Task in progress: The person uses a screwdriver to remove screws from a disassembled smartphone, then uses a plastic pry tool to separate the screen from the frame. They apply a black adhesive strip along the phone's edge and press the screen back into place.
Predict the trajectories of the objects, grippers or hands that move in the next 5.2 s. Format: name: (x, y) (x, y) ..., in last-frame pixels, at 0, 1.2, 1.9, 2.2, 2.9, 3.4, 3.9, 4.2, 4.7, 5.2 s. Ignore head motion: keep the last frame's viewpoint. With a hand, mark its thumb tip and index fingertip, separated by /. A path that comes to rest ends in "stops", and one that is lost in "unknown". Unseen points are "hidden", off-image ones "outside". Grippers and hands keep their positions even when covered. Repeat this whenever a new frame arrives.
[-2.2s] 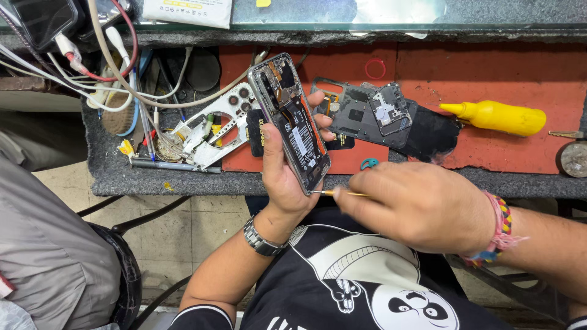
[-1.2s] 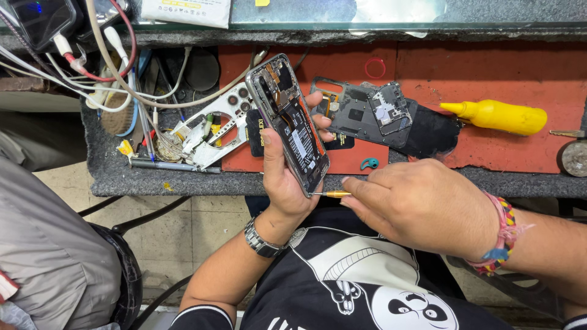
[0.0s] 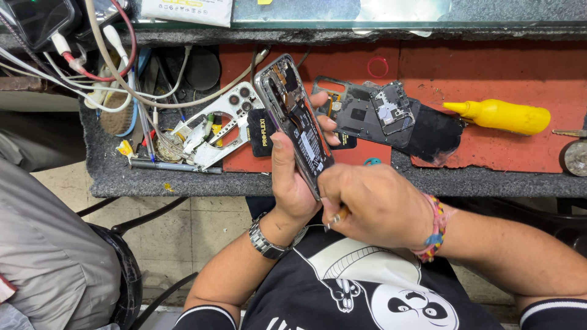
gold precision screwdriver: (343, 214) (363, 184) (375, 199) (376, 199) (375, 200) (375, 199) (363, 205) (359, 204) stops
left hand: (271, 136)/(308, 96) (275, 150)/(310, 105) (265, 137)/(308, 105) (265, 137)/(310, 106) (264, 138)/(307, 104) (265, 140)/(309, 107) (265, 143)/(297, 101) (263, 139)/(304, 106) (266, 137)/(307, 104) (264, 136)/(301, 100)
right hand: (327, 206)/(336, 195) (341, 206)/(331, 177) (371, 211)/(368, 197) (372, 210)/(368, 198) (370, 209)/(367, 198) (369, 209)/(366, 196) (360, 222)/(354, 200) (368, 225)/(348, 204) (351, 223)/(348, 192) (372, 227)/(344, 195)

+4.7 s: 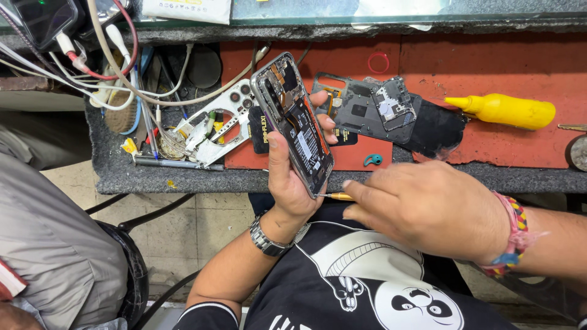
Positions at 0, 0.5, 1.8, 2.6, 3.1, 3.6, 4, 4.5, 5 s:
gold precision screwdriver: (361, 198) (359, 200) (360, 197) (360, 197) (359, 193) (334, 191) (318, 221) (366, 143) (395, 120)
left hand: (268, 134)/(308, 100) (265, 133)/(303, 96) (264, 131)/(308, 100) (264, 133)/(306, 100) (259, 124)/(306, 94) (265, 133)/(312, 98) (265, 129)/(303, 96) (258, 129)/(295, 92) (248, 125)/(297, 84)
right hand: (352, 219)/(350, 188) (374, 223)/(345, 191) (357, 216)/(358, 197) (351, 216)/(348, 185) (376, 208)/(347, 191) (325, 199)/(319, 183) (325, 228)/(333, 221) (358, 151)/(364, 134) (383, 127)/(381, 111)

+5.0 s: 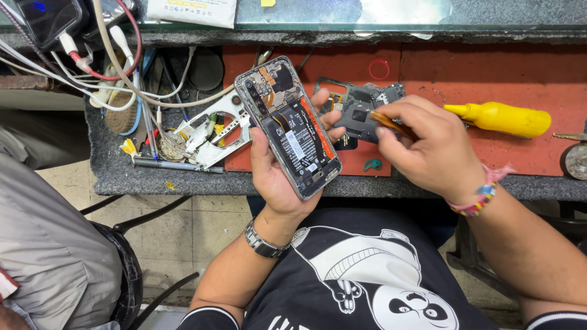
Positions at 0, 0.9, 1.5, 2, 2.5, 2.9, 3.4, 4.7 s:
gold precision screwdriver: (394, 126) (352, 180) (372, 187) (376, 188) (364, 187) (369, 188) (369, 183) (376, 181)
left hand: (248, 128)/(298, 88) (253, 126)/(309, 92) (255, 128)/(311, 101) (263, 138)/(311, 104) (262, 135)/(303, 99) (269, 140)/(307, 101) (265, 134)/(304, 98) (263, 134)/(299, 90)
right hand: (382, 132)/(380, 117) (337, 203)/(333, 172) (376, 198)/(370, 186) (371, 195)/(369, 183) (367, 207)/(356, 189) (370, 199)/(366, 184) (363, 199)/(360, 178) (377, 191)/(364, 181)

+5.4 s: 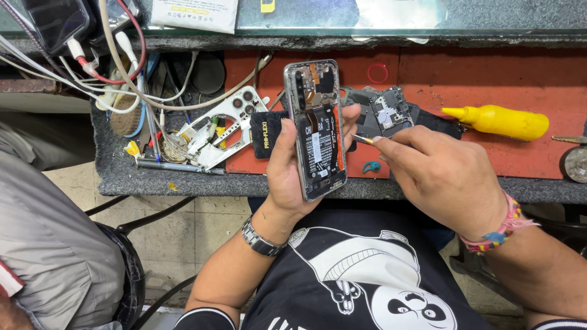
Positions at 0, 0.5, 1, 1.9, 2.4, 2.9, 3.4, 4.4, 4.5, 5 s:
opened smartphone with exposed battery: (316, 129) (314, 129) (313, 129) (313, 130) (315, 131) (294, 131) (291, 133) (294, 133) (295, 133) (289, 142)
gold precision screwdriver: (387, 147) (445, 109) (421, 121) stops
left hand: (283, 119)/(335, 98) (280, 117)/(336, 97) (280, 118)/(333, 97) (281, 120)/(334, 98) (283, 123)/(341, 105) (251, 125)/(317, 100) (248, 128)/(312, 98) (247, 128)/(314, 93) (248, 128)/(315, 96) (247, 159)/(309, 107)
right hand: (389, 162)/(377, 144) (438, 121)/(441, 102) (327, 208)/(331, 184) (321, 208)/(329, 193) (322, 209)/(330, 198) outside outside (427, 48)/(409, 57) (405, 76)/(395, 80) (395, 141)/(402, 124)

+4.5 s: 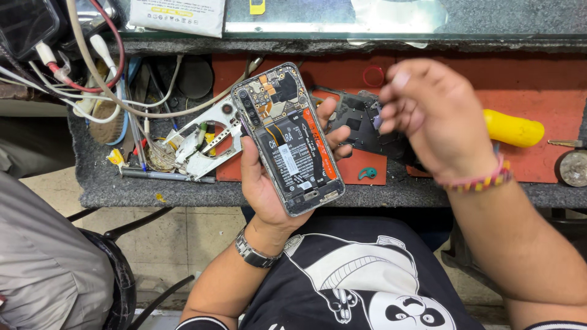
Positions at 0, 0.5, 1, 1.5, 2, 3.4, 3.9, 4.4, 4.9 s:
opened smartphone with exposed battery: (288, 138) (283, 149) (284, 145) (285, 140) (287, 140) (281, 143) (281, 144) (281, 145) (277, 148)
gold precision screwdriver: (418, 126) (418, 126) (433, 122) (461, 116) (428, 136) stops
thin flat silver pry tool: hidden hidden hidden hidden hidden (393, 219) (405, 176) (384, 183) (365, 180)
left hand: (239, 134)/(309, 99) (239, 168)/(302, 110) (244, 164)/(304, 109) (240, 144)/(303, 105) (241, 141)/(304, 98) (233, 150)/(294, 97) (233, 154)/(297, 106) (236, 161)/(301, 108) (239, 175)/(301, 107)
right hand: (401, 78)/(390, 82) (390, 144)/(397, 127) (428, 148)/(427, 130) (486, 133)/(477, 127) (403, 63)/(401, 76) (416, 221)/(394, 195) (399, 194)/(398, 185) (366, 189)/(373, 179) (353, 182)/(354, 178)

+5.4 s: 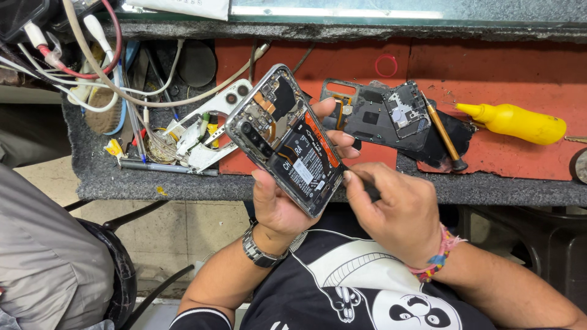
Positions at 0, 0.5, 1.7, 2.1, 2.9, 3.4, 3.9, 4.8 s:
opened smartphone with exposed battery: (285, 140) (285, 139) (284, 137) (282, 133) (282, 135) (287, 135) (299, 142) (292, 138)
thin flat silver pry tool: (369, 187) (371, 187) (373, 181) (374, 191) (373, 198) (382, 197) (390, 200) (369, 190)
left hand: (253, 175)/(309, 104) (251, 175)/(309, 104) (245, 164)/(306, 104) (238, 151)/(305, 101) (238, 155)/(305, 103) (238, 141)/(316, 104) (246, 140)/(330, 117) (243, 143)/(322, 105)
right hand: (347, 178)/(351, 176) (353, 178)/(355, 176) (355, 177)/(358, 170) (358, 176)/(357, 173) (351, 177)/(348, 176) (355, 182)/(358, 190) (357, 194)/(362, 198) (339, 206)/(355, 172)

